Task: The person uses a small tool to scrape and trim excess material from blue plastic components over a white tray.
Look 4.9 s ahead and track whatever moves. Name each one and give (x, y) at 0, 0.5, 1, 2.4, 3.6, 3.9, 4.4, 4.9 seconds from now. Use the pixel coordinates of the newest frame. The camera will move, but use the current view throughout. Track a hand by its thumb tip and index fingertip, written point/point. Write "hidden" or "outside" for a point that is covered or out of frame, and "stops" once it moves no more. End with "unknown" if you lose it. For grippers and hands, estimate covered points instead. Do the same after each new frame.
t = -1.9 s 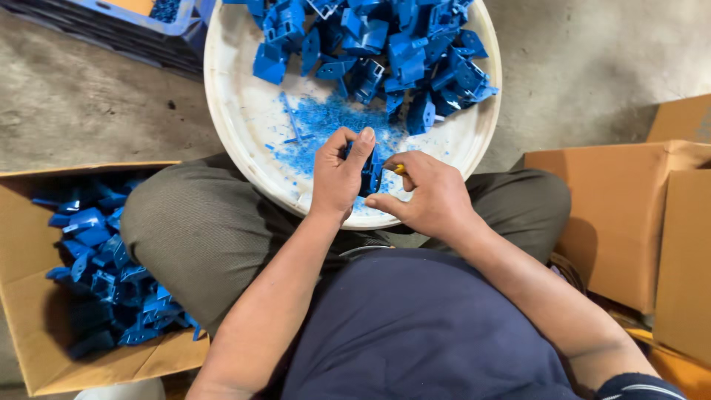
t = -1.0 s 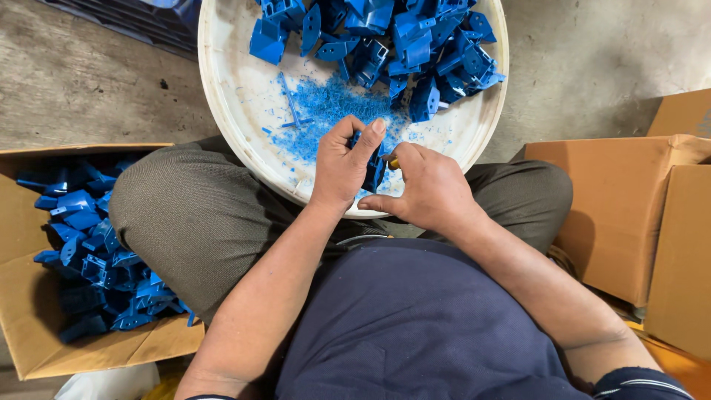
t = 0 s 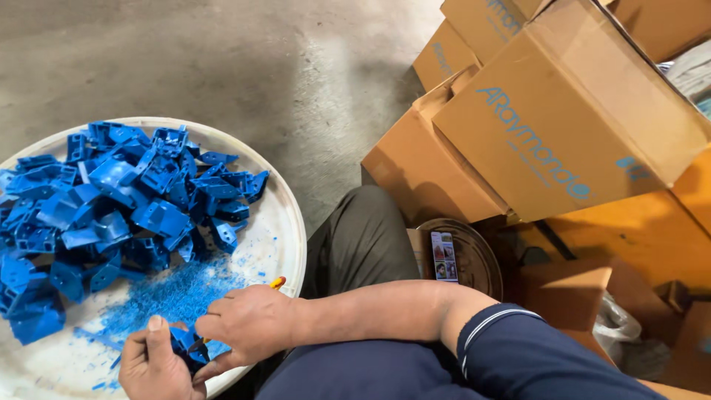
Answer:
yellow utility knife: (261, 293) (268, 299) (215, 352) (218, 329) (218, 327) (215, 324) (217, 320) (220, 330)
blue plastic housing: (189, 347) (209, 343) (190, 360) (177, 343) (189, 341) (187, 340) (185, 346) (178, 344)
left hand: (156, 323)/(169, 336) (175, 329)/(180, 335) (160, 333)/(178, 351) (120, 351)/(153, 342) (151, 324)/(168, 336) (151, 323)/(167, 334) (165, 319)/(177, 329) (138, 332)/(156, 336)
right hand: (209, 379)/(217, 334) (221, 378)/(219, 355) (206, 391)/(219, 351) (194, 358)/(232, 332) (212, 341)/(224, 329) (208, 328)/(219, 309) (199, 340)/(210, 317) (208, 344)/(215, 334)

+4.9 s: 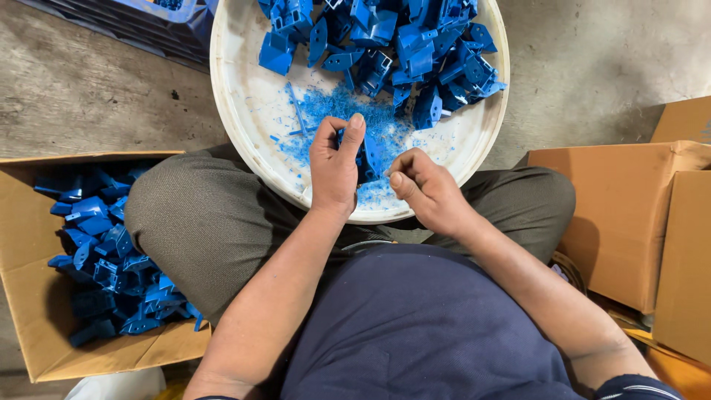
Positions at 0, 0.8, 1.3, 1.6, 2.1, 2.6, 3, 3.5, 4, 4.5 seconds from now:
yellow utility knife: (402, 176) (407, 170) (389, 196) (407, 162) (410, 167) (402, 175) (399, 182) (403, 168) (402, 170) (395, 162)
left hand: (358, 121)/(356, 136) (363, 124)/(357, 143) (363, 123)/(359, 141) (363, 130)/(360, 137) (348, 118)/(357, 139) (361, 119)/(360, 145) (353, 117)/(361, 143) (333, 119)/(352, 141) (321, 126)/(343, 136) (393, 159)/(375, 147)
right hand: (390, 177)/(392, 175) (370, 192)/(389, 170) (368, 206)/(387, 202) (381, 184)/(398, 164) (376, 185)/(398, 164) (375, 191)/(404, 178) (373, 195)/(405, 191) (374, 192)/(393, 173) (385, 181)/(383, 176) (383, 172)/(394, 172)

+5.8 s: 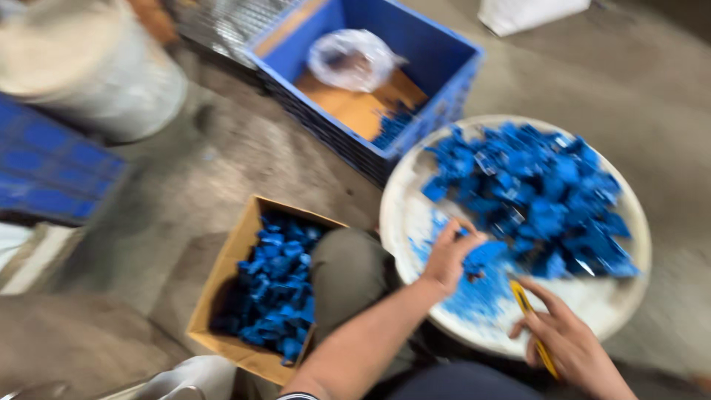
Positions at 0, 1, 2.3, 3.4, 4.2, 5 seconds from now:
yellow utility knife: (532, 324) (495, 305) (489, 305) (487, 307) (480, 311) (491, 299)
blue plastic housing: (480, 256) (475, 268) stops
left hand: (479, 235)/(473, 234) (476, 253)/(473, 251) stops
right hand: (527, 313)/(516, 278) (505, 326)/(498, 302) (495, 317)/(488, 295) (491, 321)/(481, 297) (487, 324)/(475, 300) (497, 322)/(486, 289)

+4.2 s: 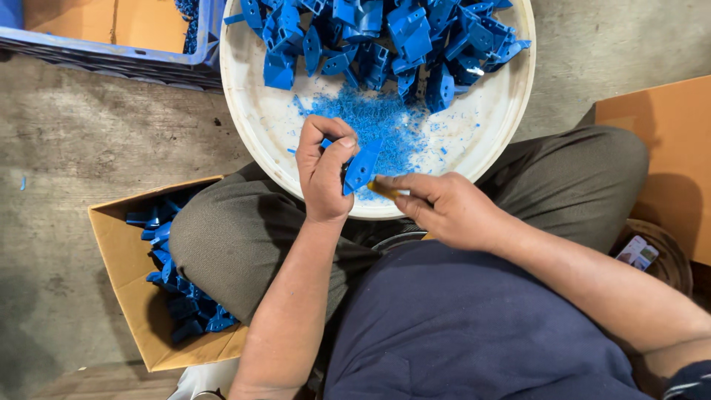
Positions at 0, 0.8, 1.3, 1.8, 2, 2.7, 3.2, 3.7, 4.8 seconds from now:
yellow utility knife: (387, 191) (387, 177) (387, 180) (386, 171) (390, 178) (399, 169) (389, 183) (395, 180) (434, 134)
blue plastic housing: (359, 164) (358, 156) (357, 156) (356, 156) (354, 153) (353, 151) (363, 155) (358, 150) hidden
left hand: (345, 144)/(340, 139) (345, 136)/(340, 135) (343, 135)/(338, 134) (343, 135)/(338, 132) (342, 131)/(338, 129) (340, 130)/(336, 134) (350, 140)/(346, 143) (343, 133)/(338, 138) (369, 139)/(361, 147)
right hand: (398, 202)/(377, 181) (405, 197)/(378, 169) (404, 198)/(376, 173) (401, 190)/(381, 166) (404, 194)/(384, 169) (412, 185)/(399, 157) (401, 192)/(384, 172) (397, 191)/(378, 163) (416, 156)/(412, 123)

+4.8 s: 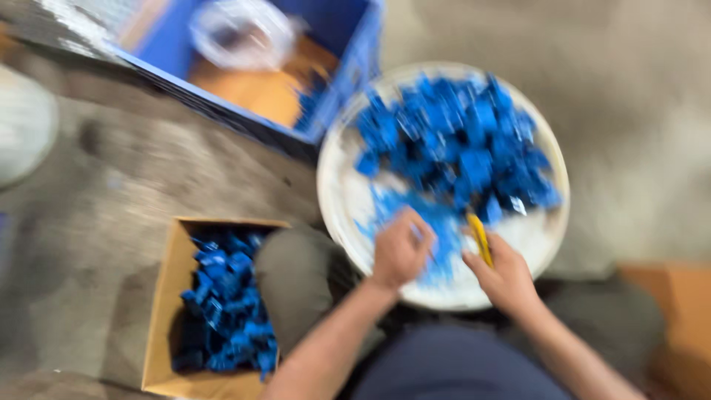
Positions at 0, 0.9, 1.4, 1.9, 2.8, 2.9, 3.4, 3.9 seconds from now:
yellow utility knife: (480, 238) (473, 242) (466, 268) (452, 285) (451, 284) (452, 283) (455, 272) (459, 282)
blue plastic housing: hidden (453, 251) (430, 257) (439, 276) (439, 270) (441, 271) (443, 271) (434, 276)
left hand: (433, 225)/(424, 230) (476, 277)/(455, 237) (452, 292)/(439, 243) (455, 312)/(454, 258) (470, 301)/(452, 262) (471, 304)/(452, 263) (481, 295)/(446, 252) (463, 309)/(444, 256)
right hand: (462, 250)/(464, 225) (470, 249)/(465, 253) (475, 275)/(464, 256) (461, 296)/(462, 276) (460, 296)/(461, 277) (460, 294)/(463, 277) (465, 288)/(464, 265) (467, 292)/(465, 277)

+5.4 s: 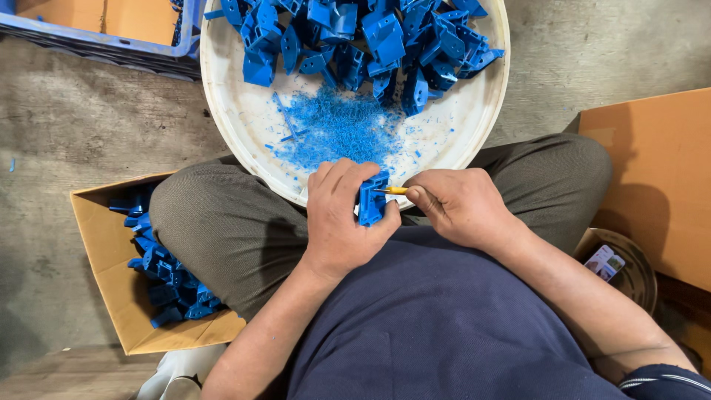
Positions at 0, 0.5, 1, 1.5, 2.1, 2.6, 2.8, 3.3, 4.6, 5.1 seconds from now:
left hand: (391, 203)/(378, 173) (392, 205)/(377, 176) (413, 198)/(375, 167) (415, 203)/(379, 170) (407, 196)/(372, 165) (410, 209)/(375, 169) (408, 212)/(376, 170) (408, 213)/(378, 173) (395, 226)/(385, 181) (404, 236)/(391, 186)
right hand: (407, 190)/(409, 193) (405, 195)/(404, 191) (406, 182)/(397, 174) (401, 191)/(402, 192) (409, 182)/(399, 170) (412, 198)/(404, 177) (413, 199)/(403, 176) (413, 201)/(403, 176) (407, 212)/(403, 188) (403, 217)/(404, 194)

